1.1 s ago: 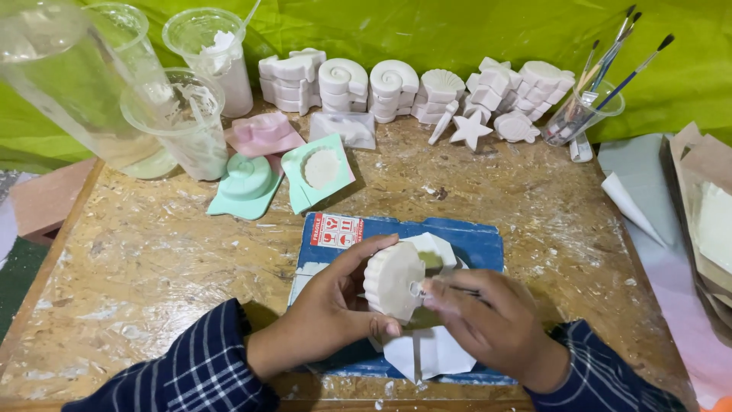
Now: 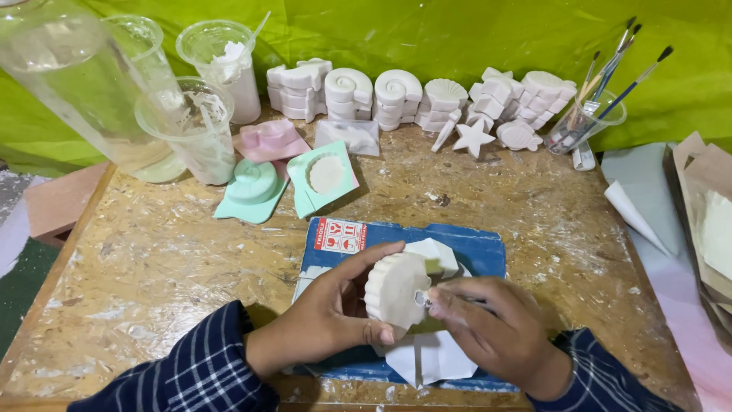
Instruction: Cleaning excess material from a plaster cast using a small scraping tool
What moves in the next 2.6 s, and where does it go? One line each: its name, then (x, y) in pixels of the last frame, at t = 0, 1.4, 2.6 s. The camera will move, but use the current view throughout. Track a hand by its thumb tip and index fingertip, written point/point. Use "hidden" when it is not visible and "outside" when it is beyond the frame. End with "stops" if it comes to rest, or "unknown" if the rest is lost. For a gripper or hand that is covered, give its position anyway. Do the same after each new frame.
white shell-shaped plaster cast: (396, 290) (385, 265) (388, 290)
small metal scraping tool: (444, 301) (460, 294) (439, 307)
left hand: (395, 339)/(403, 247) (354, 252)/(392, 236) (403, 330)/(402, 255)
right hand: (438, 309)/(433, 297) (451, 300)/(450, 273) (427, 315)/(419, 303)

